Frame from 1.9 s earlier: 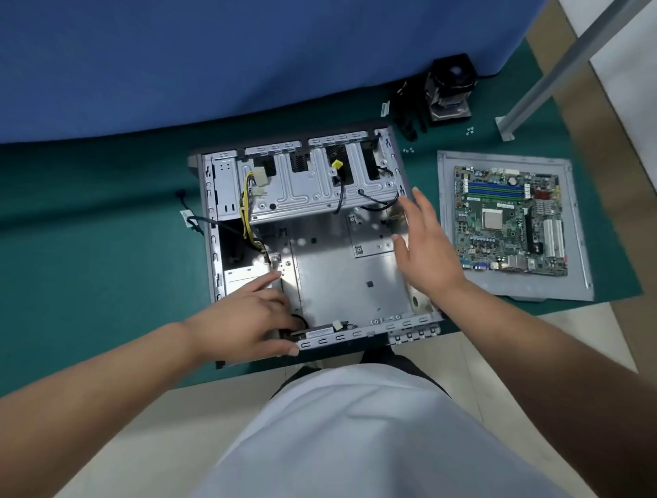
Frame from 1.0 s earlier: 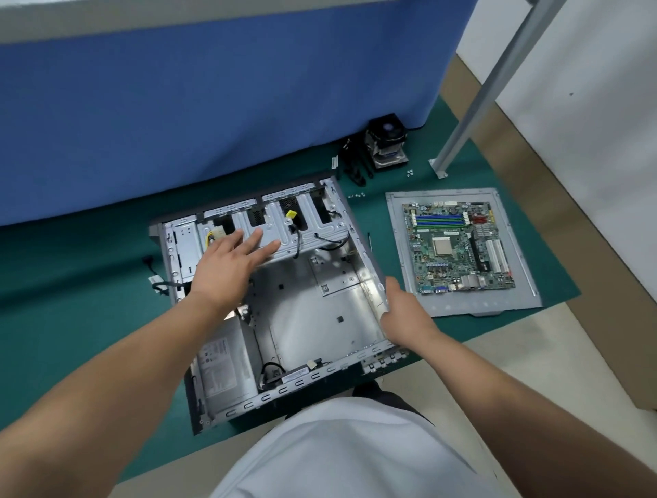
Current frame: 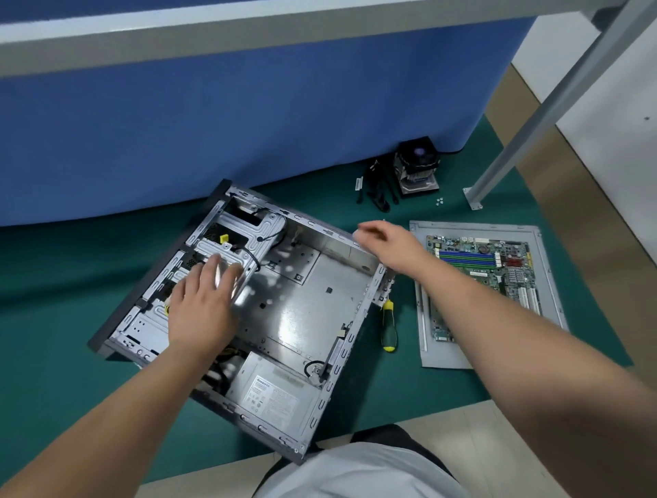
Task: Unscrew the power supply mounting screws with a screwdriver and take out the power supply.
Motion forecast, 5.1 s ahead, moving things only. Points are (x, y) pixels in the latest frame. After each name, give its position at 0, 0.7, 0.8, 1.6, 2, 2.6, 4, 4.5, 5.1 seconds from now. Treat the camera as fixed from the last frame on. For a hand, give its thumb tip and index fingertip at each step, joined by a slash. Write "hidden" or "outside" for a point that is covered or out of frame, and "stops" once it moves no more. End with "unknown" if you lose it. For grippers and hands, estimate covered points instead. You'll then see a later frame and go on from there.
open metal computer case: (251, 318) (251, 314) (250, 314) (253, 316) (252, 315) (275, 314) (268, 313) (257, 313) (236, 317)
yellow and green screwdriver: (388, 312) (397, 285) (413, 276) (427, 290) stops
thin black fan cable: (311, 365) (311, 365) (311, 365) (311, 365) (311, 365) (311, 365) (333, 341) (332, 335) (312, 337)
left hand: (223, 317)/(233, 267) (232, 305)/(247, 246) (230, 306)/(247, 246) (232, 309)/(249, 249) (222, 307)/(250, 248) (249, 327)/(251, 261) (322, 321)/(321, 323) (300, 330)/(313, 327) (307, 329)/(314, 330)
right hand: (358, 236)/(358, 231) (401, 300)/(408, 294) (413, 292)/(421, 286) (379, 280)/(394, 273) (334, 337)/(381, 297) (361, 297)/(376, 248) (359, 304)/(377, 280) (355, 322)/(363, 310) (351, 308)/(357, 305)

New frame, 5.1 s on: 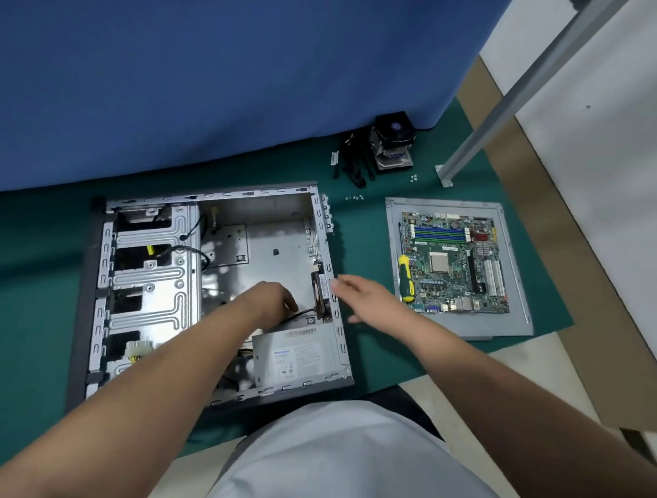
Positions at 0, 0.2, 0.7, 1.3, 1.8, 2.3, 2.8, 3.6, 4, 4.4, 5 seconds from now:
yellow and green screwdriver: (404, 264) (404, 261) (393, 253) (354, 251) (407, 256) (386, 285) (382, 287) (381, 290) (380, 288) (379, 284) (379, 289)
left hand: (289, 308)/(296, 308) (286, 301)/(291, 299) (288, 269)/(297, 266) (297, 257)/(301, 262) (291, 283)/(297, 284) (296, 303)/(317, 307) (303, 309)/(312, 303) (302, 312)/(322, 307) (300, 313)/(320, 306) (301, 313)/(320, 306) (301, 312)/(311, 315)
right hand: (336, 284)/(340, 280) (395, 283)/(410, 276) (391, 278)/(395, 278) (382, 246)/(379, 235) (419, 249)/(442, 238) (396, 276)/(413, 264) (394, 278)/(408, 270) (409, 268)/(404, 279) (409, 275)/(400, 282) (408, 261)/(402, 284) (408, 274)/(404, 285)

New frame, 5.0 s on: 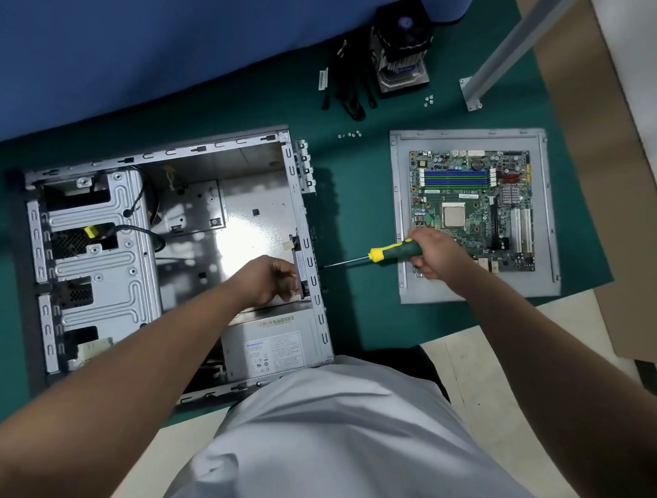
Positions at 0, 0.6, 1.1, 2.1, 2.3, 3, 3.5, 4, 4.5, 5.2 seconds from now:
yellow and green screwdriver: (377, 255) (375, 252) (376, 252) (376, 254) (376, 253) (376, 255) (376, 256) (381, 254) (358, 246) (348, 243)
left hand: (287, 283)/(296, 290) (293, 279)/(291, 284) (294, 280)/(290, 286) (288, 280)/(284, 286) (286, 281)/(286, 284) (288, 278)/(283, 286) (295, 278)/(287, 283) stops
right hand: (412, 236)/(407, 249) (409, 229)/(404, 253) (412, 244)/(407, 232) (412, 224)/(408, 253) (416, 243)/(409, 240) (410, 244)/(404, 242) (406, 235)/(399, 247) (412, 252)/(411, 243) (374, 260)/(385, 251) (321, 267)/(319, 268)

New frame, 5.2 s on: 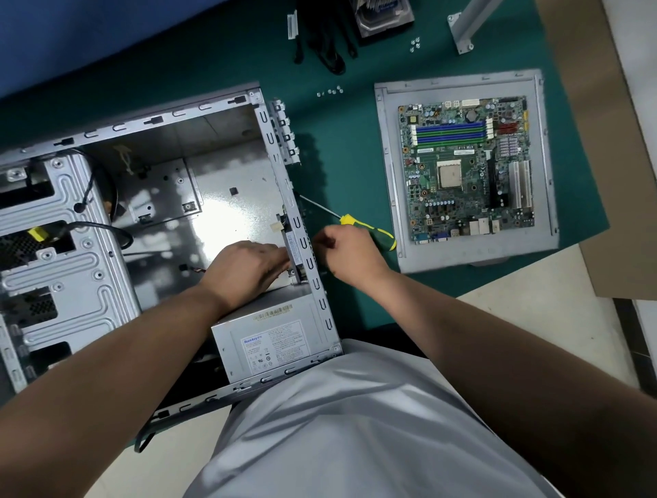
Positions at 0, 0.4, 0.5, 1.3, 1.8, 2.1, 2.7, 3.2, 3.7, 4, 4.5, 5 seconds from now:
small silver screw: hidden hidden hidden (322, 237) (342, 194) (349, 135) (341, 103) (336, 95) stops
right hand: (315, 246)/(313, 247) (316, 250)/(315, 247) (316, 252)/(315, 246) (322, 243)/(322, 236) (343, 185)/(345, 183) (349, 128)/(351, 128) (342, 105)/(348, 100) (340, 93)/(344, 97) (339, 94)/(347, 96) (339, 135)/(347, 124) (363, 239)/(367, 221) (356, 202)/(375, 171)

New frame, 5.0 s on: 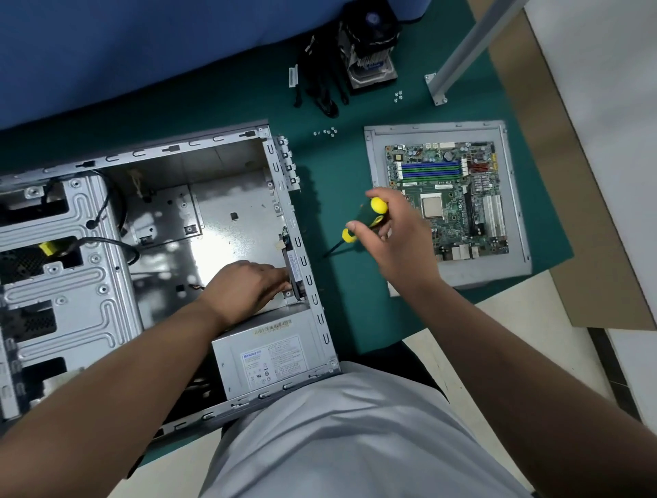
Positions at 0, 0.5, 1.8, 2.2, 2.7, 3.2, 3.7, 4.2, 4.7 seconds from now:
yellow and green screwdriver: (351, 234) (379, 226) (372, 258) (373, 261) (372, 261) (370, 263) (368, 255) (371, 263) (370, 260)
right hand: (351, 225)/(368, 198) (382, 225)/(414, 192) (377, 255)/(404, 236) (378, 256)/(405, 240) (376, 262)/(399, 243) (408, 243)/(396, 251) (401, 230)/(393, 247) (399, 239)/(394, 240) (408, 245)/(402, 243)

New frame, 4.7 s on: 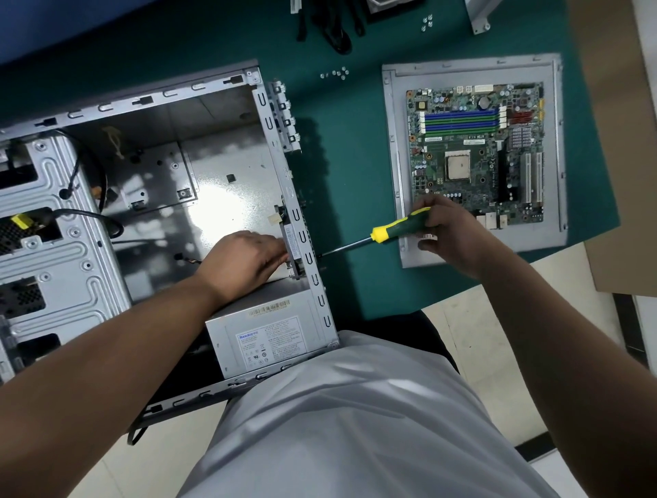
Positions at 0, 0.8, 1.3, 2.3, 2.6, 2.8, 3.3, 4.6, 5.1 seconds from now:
yellow and green screwdriver: (380, 234) (380, 237) (381, 237) (381, 219) (349, 216) stops
right hand: (425, 215)/(418, 213) (414, 202)/(412, 223) (421, 223)/(414, 219) (417, 234)/(422, 215) (372, 245)/(377, 224) (367, 241)/(373, 221) (324, 260)/(316, 257) (321, 259)/(318, 259) (321, 263)/(320, 262)

